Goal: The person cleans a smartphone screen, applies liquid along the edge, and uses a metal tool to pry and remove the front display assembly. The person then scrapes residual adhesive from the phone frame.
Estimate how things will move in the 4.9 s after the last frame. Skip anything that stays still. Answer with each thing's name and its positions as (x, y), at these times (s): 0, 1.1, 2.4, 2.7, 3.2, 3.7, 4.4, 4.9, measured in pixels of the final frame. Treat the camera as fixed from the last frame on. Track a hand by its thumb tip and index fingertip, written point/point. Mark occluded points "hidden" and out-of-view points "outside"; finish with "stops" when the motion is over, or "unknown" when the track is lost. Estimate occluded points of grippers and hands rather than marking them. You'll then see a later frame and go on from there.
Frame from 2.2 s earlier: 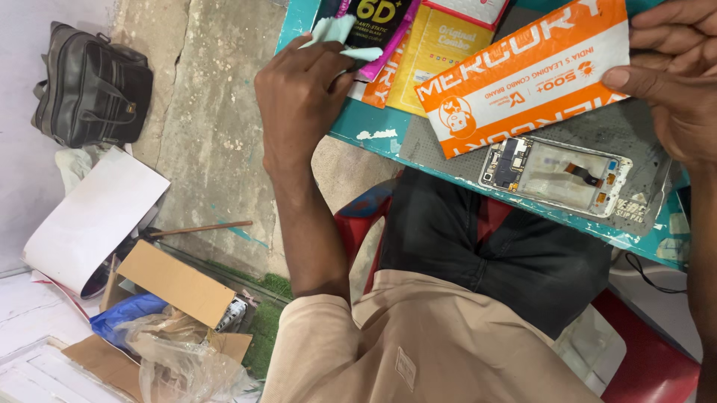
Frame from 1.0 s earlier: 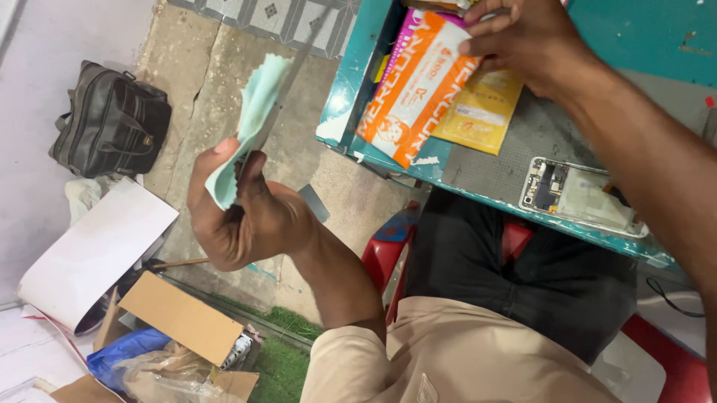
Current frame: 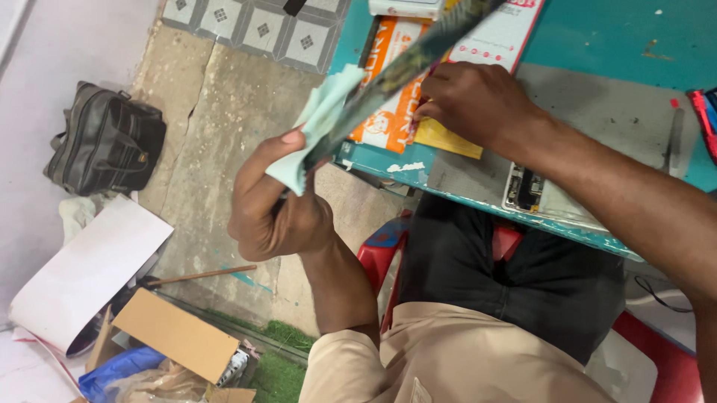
light blue cleaning cloth: (316, 123) (509, 11) (501, 41) stops
flat black packet with gold print: (409, 64) outside hidden hidden hidden outside stops
white smartphone with cracked screen: (555, 199) (555, 199) (570, 169) (566, 169) (572, 136) (550, 117) (520, 106) (541, 127)
left hand: (305, 142)/(288, 153) (548, 43)/outside (549, 186)/(562, 132) (544, 180)/(556, 127) (498, 162)/(514, 114) (544, 141)/(515, 65) (524, 98)/(519, 64) (536, 129)/(536, 70)
right hand: (417, 116)/(425, 100) outside (629, 179)/(621, 151) (626, 175)/(621, 154) (645, 141)/(661, 126) (630, 164)/(653, 146) outside outside

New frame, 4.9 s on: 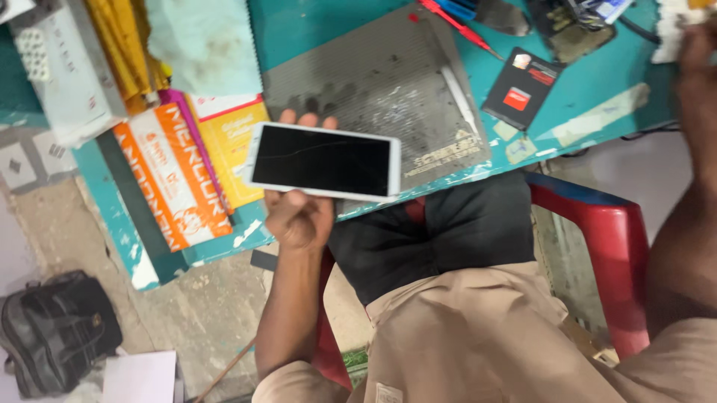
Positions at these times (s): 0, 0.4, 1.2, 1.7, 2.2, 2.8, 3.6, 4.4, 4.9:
white smartphone with cracked screen: (323, 161) (340, 161) (341, 156) (337, 162) (321, 175) (326, 173) (331, 154) (345, 156) (341, 157)
dark bottle with needle tip: hidden hidden hidden hidden hidden hidden (360, 88) (381, 100) (382, 102)
left hand: (301, 190)/(281, 116) (341, 203)/(314, 120) (326, 204)/(304, 118) (321, 204)/(300, 115) (294, 212)/(320, 114) (317, 196)/(322, 107) (339, 180)/(329, 126) (362, 182)/(341, 114) (357, 185)/(340, 118)

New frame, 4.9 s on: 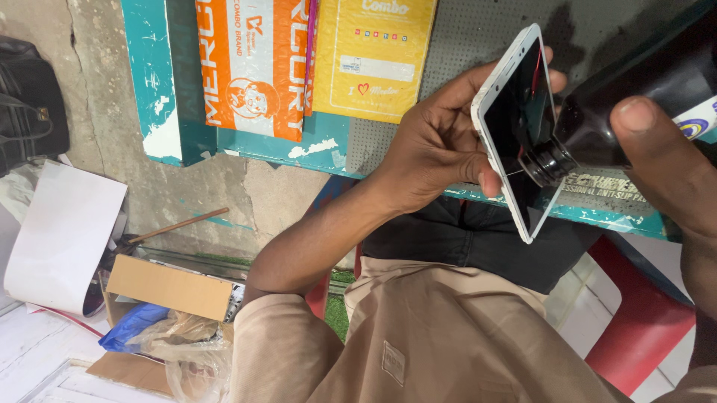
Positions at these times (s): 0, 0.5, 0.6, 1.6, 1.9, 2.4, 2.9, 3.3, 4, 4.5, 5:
white smartphone with cracked screen: (519, 132) (520, 132) (518, 131) (514, 129) (513, 127) (515, 128) (510, 127) (505, 124) hidden hidden hidden
dark bottle with needle tip: (639, 95) (641, 95) (640, 97) (638, 101) (638, 103) (639, 118) (633, 128) (631, 135) (627, 149) (624, 153) (630, 156)
left hand: (504, 175)/(524, 60) (507, 178)/(519, 66) (502, 175)/(522, 59) (494, 176)/(512, 63) (489, 185)/(505, 73) (478, 190)/(512, 64) (475, 193)/(507, 66) (476, 184)/(514, 63) unknown
right hand: (612, 115)/(594, 50) (617, 116)/(615, 59) (611, 116)/(612, 62) (623, 137)/(611, 99) (601, 138)/(595, 115) (585, 130)/(575, 114) (594, 147)/(592, 122) (595, 166)/(600, 148) (588, 188)/(588, 168) stops

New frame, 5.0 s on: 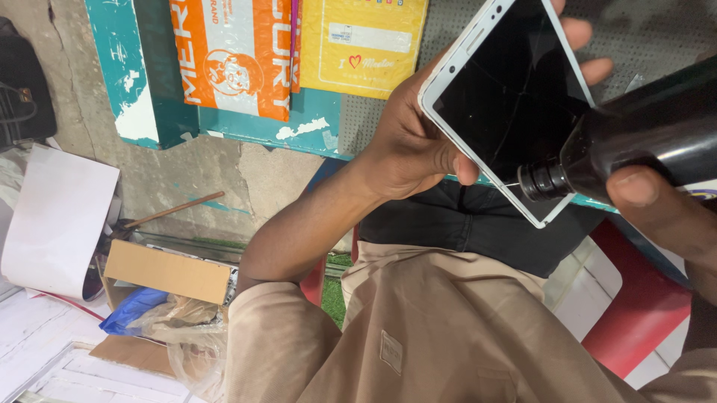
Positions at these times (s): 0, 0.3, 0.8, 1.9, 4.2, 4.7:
white smartphone with cracked screen: hidden hidden hidden (495, 96) (486, 66) (490, 65)
dark bottle with needle tip: (648, 134) (648, 137) (647, 152) (648, 157) hidden hidden
right hand: (599, 172)/(595, 145) (592, 178)/(610, 143) (590, 206)/(610, 166) (591, 205)/(611, 172) outside (647, 124)/(620, 99)

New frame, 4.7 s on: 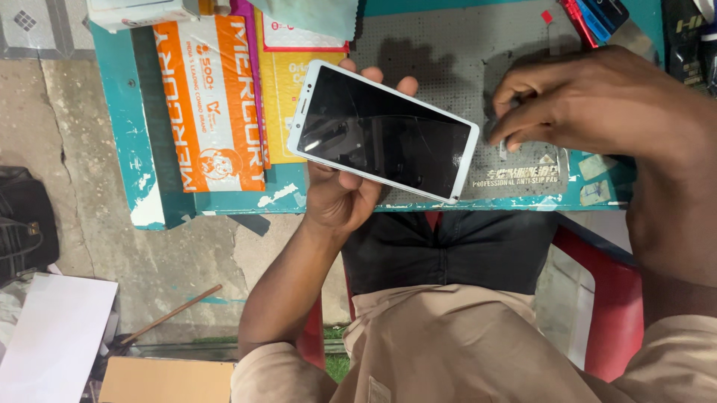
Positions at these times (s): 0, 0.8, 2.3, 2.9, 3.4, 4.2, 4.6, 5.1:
white smartphone with cracked screen: (383, 132) (380, 132) (414, 139) stops
small metal scalpel blade: (501, 146) (509, 147) (474, 192) (459, 195) (470, 181) (465, 170) (483, 189) (487, 190)
left hand: (356, 180)/(347, 70) (352, 181)/(347, 72) (420, 199)/(371, 112) (422, 195)/(368, 111) (423, 194)/(370, 112) (426, 188)/(370, 112) (430, 193)/(374, 113) (430, 192)/(372, 115)
right hand: (524, 150)/(500, 138) (530, 151)/(524, 141) (494, 197)/(500, 187) (479, 206)/(478, 192) (480, 186)/(474, 181) (518, 191)/(496, 176) (556, 196)/(514, 190) (559, 186)/(519, 189)

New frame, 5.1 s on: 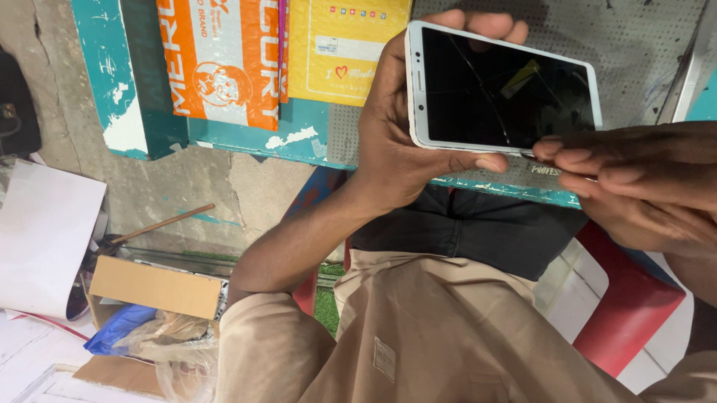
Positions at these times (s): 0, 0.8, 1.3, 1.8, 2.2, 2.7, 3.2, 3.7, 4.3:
white smartphone with cracked screen: (504, 92) (498, 90) (501, 96) (503, 93) (501, 93) (507, 96) (512, 103) (513, 110) (509, 106)
small metal scalpel blade: (544, 163) (523, 155) (514, 163) (511, 162) (517, 161) (519, 156) (518, 170) (520, 184) (529, 181)
left hand: (500, 167)/(450, 40) (499, 158)/(450, 34) (497, 168)/(440, 60) (496, 166)/(440, 57) (499, 165)/(441, 48) (502, 166)/(440, 53) (503, 179)/(447, 62) (511, 185)/(462, 58) (511, 180)/(456, 51)
right hand: (637, 176)/(583, 169) (603, 184)/(554, 161) (547, 224)/(538, 214) (527, 218)/(522, 193) (538, 213)/(533, 205) (538, 212)/(535, 194) (531, 222)/(532, 211) (546, 239)/(554, 227) (591, 207)/(552, 188)

